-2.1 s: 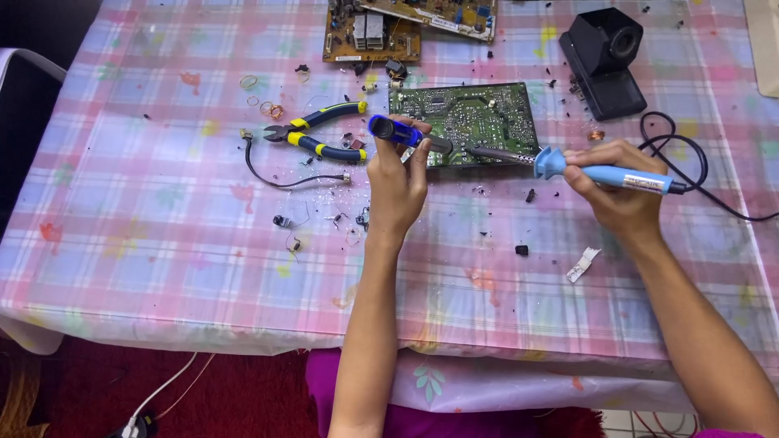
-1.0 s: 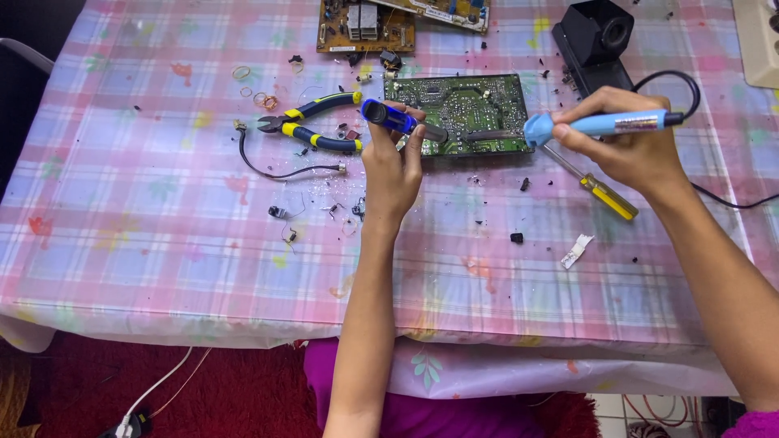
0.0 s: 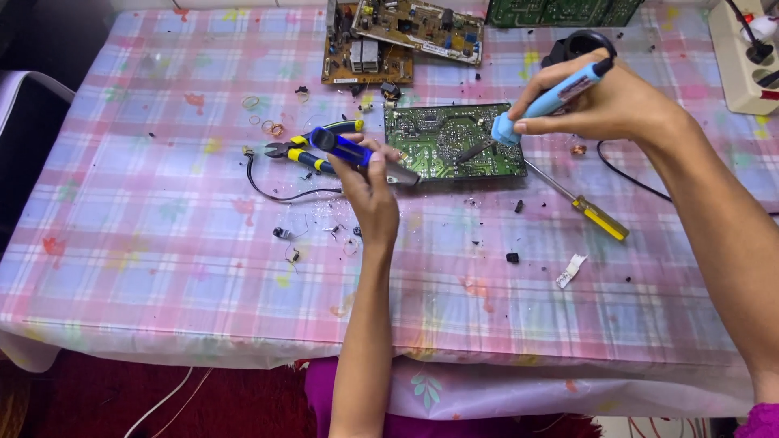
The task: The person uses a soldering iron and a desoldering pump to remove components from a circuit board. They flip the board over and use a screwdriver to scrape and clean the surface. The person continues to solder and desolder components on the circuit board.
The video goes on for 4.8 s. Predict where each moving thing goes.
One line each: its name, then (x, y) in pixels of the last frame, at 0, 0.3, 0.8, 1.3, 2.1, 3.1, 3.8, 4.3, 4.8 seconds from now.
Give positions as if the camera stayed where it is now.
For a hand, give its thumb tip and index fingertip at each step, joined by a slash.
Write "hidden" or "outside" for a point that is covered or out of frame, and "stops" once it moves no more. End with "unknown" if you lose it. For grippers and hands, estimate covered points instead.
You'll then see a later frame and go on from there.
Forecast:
light blue soldering iron: (527, 113) (524, 97) (506, 82) (526, 99) (560, 129) (594, 137) (569, 144) (546, 106) (493, 77)
blue and silver desoldering pump: (363, 158) (363, 178) (356, 163) (408, 149) (425, 154) (444, 119) (401, 146) (398, 145) (395, 144)
left hand: (376, 152)/(364, 138) (331, 177)/(371, 184) (351, 166)/(336, 182) (427, 155)/(407, 137) (442, 160)/(425, 145) (463, 123)/(445, 103) (417, 144)/(398, 135) stops
right hand: (517, 132)/(512, 123) (516, 115)/(511, 100) (489, 83)/(496, 84) (507, 108)/(510, 103) (550, 118)/(555, 121) (592, 121)/(591, 126) (565, 132)/(567, 134) (536, 97)/(540, 96) (477, 87)/(484, 84)

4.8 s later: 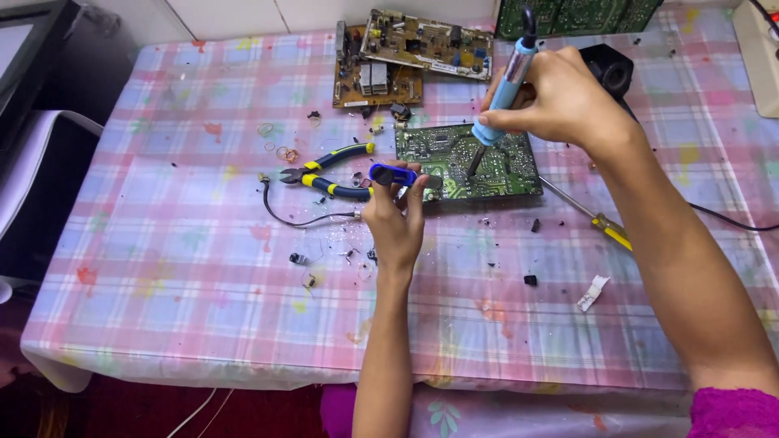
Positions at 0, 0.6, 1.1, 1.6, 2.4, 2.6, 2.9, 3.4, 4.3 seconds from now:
light blue soldering iron: (499, 107) (504, 118) (503, 114) (491, 110) (496, 112) (501, 110) (559, 128) (584, 166) (608, 166)
blue and silver desoldering pump: (403, 176) (403, 179) (374, 190) (378, 214) (381, 180) (397, 184) (409, 176) (430, 181) (395, 168)
left hand: (423, 180)/(407, 168) (423, 180)/(407, 170) (393, 183)/(379, 174) (390, 216)/(393, 225) (408, 183)/(388, 168) (421, 183)/(398, 163) (434, 182)/(412, 163) (447, 182)/(429, 170) (412, 165)/(396, 157)
right hand: (483, 117)/(491, 114) (486, 133)/(491, 125) (490, 129)/(491, 118) (479, 128)/(478, 113) (481, 129)/(483, 118) (481, 123)/(484, 112) (545, 120)/(550, 118) (572, 151)/(575, 152) (596, 150)/(600, 152)

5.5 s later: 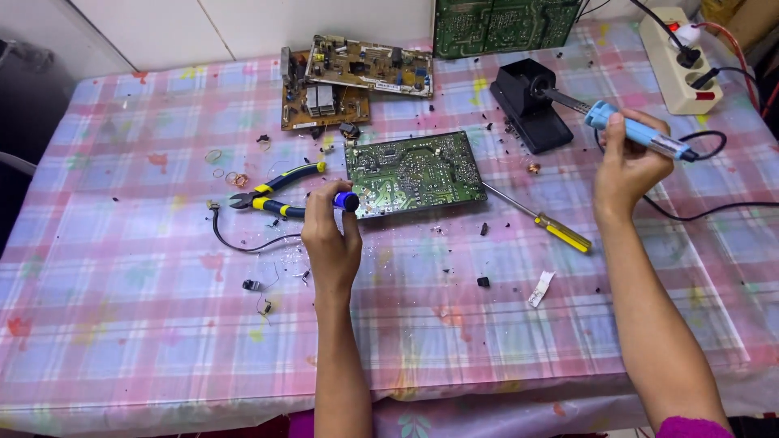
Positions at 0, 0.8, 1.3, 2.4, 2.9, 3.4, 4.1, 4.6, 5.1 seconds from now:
light blue soldering iron: (618, 123) (588, 125) stops
blue and silver desoldering pump: (344, 200) (323, 214) (333, 227) (310, 234) stops
green and brown circuit board with a heatsink and purple capacitor: (414, 174) (414, 174) (414, 174) (425, 170) (423, 175) (421, 177) (401, 171) (400, 167) (401, 178)
yellow-handled screwdriver: (542, 219) (542, 219) (540, 225) (517, 231) (504, 236) (500, 236) (459, 219) (470, 208) (500, 211)
left hand: (341, 212)/(347, 185) (333, 219)/(350, 211) (367, 250)/(350, 214) (369, 204)/(365, 200) (368, 208)/(371, 206) (369, 210)/(372, 208) (354, 211)/(364, 218) (350, 207)/(355, 203) (338, 206)/(340, 204)
right hand: (619, 115)/(626, 113) (571, 136)/(596, 122) (535, 214)/(541, 201) (522, 229)/(516, 219) (517, 231)/(509, 221) (519, 230)/(509, 220) (496, 213)/(482, 199) (489, 203)/(479, 182) (498, 204)/(495, 186)

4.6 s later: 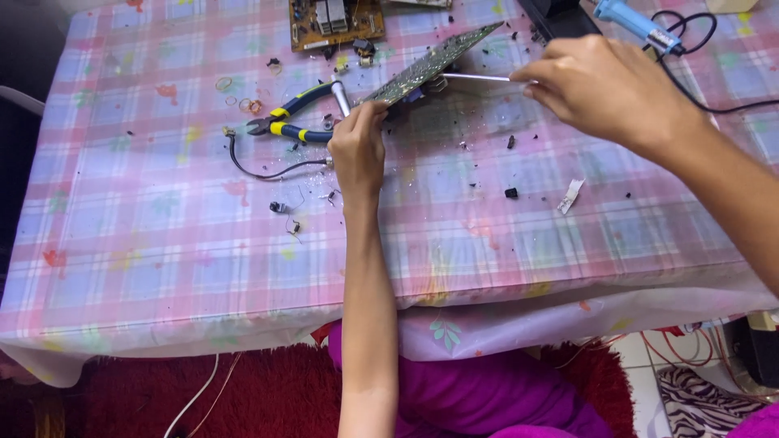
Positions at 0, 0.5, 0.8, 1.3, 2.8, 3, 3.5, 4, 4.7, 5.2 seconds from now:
green and brown circuit board with a heatsink and purple capacitor: (428, 71) (432, 77) (439, 85) (429, 81) (422, 115) (416, 121) (409, 123) (403, 124) stops
yellow-handled screwdriver: (519, 80) (546, 91) (545, 70) (523, 67) (534, 112) (512, 134) (480, 139) (476, 142) (470, 118) (462, 131)
left hand: (379, 113)/(385, 107) (370, 105)/(373, 103) (371, 110)/(372, 109) (351, 74)/(351, 66) (454, 159)/(457, 149) (435, 172)/(440, 167) (438, 170)/(444, 168) stops
right hand: (528, 95)/(517, 75) (535, 101)/(532, 82) (546, 73)/(538, 63) (522, 68)/(527, 64) (549, 127)/(534, 100) (529, 145)/(515, 134) (501, 155)/(479, 142) (496, 164)/(476, 143) (478, 121)/(467, 128) (486, 143)/(462, 130)

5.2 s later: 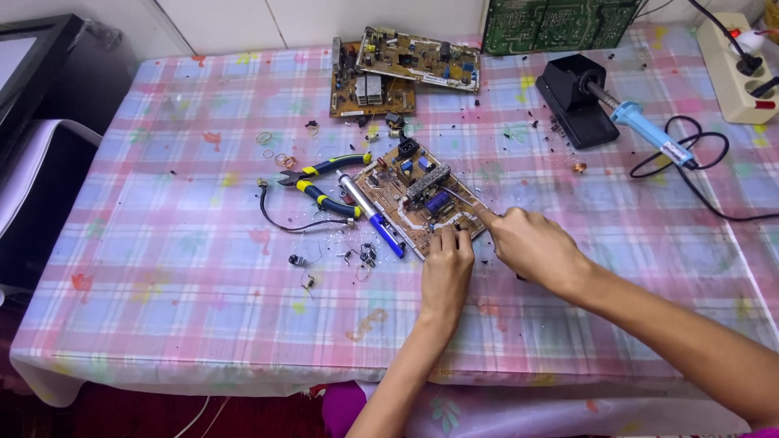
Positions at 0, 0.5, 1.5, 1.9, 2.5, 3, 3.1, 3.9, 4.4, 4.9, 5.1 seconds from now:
green and brown circuit board with a heatsink and purple capacitor: (422, 195) (422, 195) (428, 196) (425, 200) (436, 206) (448, 214) (447, 209) (437, 192) stops
yellow-handled screwdriver: (478, 209) (470, 194) (536, 216) (542, 208) (555, 201) (577, 181) (575, 185) (550, 204) (555, 218) stops
left hand: (454, 241)/(457, 241) (454, 241)/(456, 239) (437, 243)/(444, 247) (436, 247)/(428, 244) (462, 252)/(451, 254) (475, 263)/(468, 263) (464, 258)/(460, 260) (433, 234)/(430, 225) (451, 245)/(432, 235) (427, 258)/(433, 237) (427, 261)/(442, 237)
right hand: (500, 229)/(478, 211) (488, 210)/(485, 212) (550, 236)/(537, 224) (543, 217)/(532, 204) (555, 208)/(544, 195) (565, 189)/(566, 170) (565, 190)/(565, 173) (544, 211)/(535, 191) (560, 230)/(552, 213) stops

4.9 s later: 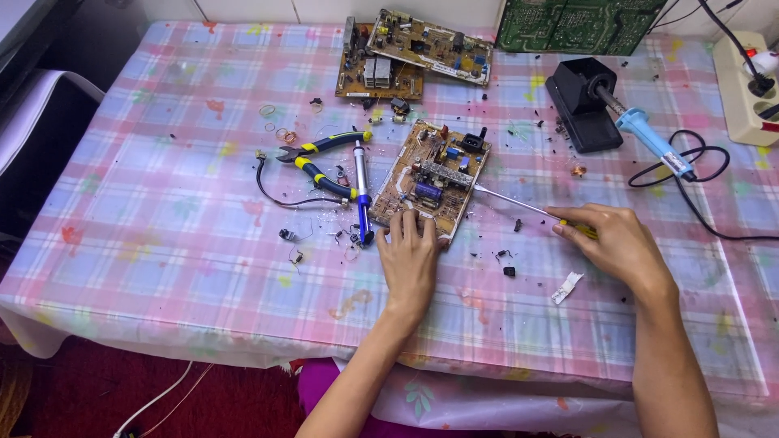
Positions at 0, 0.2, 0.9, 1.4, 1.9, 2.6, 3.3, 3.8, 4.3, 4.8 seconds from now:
yellow-handled screwdriver: (554, 217) (548, 218) (534, 227) (519, 232) (506, 221) (493, 213) (478, 227) (509, 200) (506, 190) (525, 208)
left hand: (417, 246)/(424, 226) (417, 250)/(434, 227) (426, 240)/(436, 227) (424, 245)/(434, 228) (434, 260)/(443, 233) (467, 255)/(444, 225) (465, 256)/(443, 223) (471, 253)/(444, 222) (472, 255)/(444, 223) (447, 237)/(441, 233)
right hand: (557, 228)/(550, 210) (552, 232)/(545, 212) (539, 242)/(533, 218) (523, 250)/(520, 227) (509, 230)/(513, 240) (501, 232)/(496, 232) (483, 257)/(484, 230) (511, 206)/(510, 214) (506, 196)/(512, 206) (528, 219)/(520, 207)

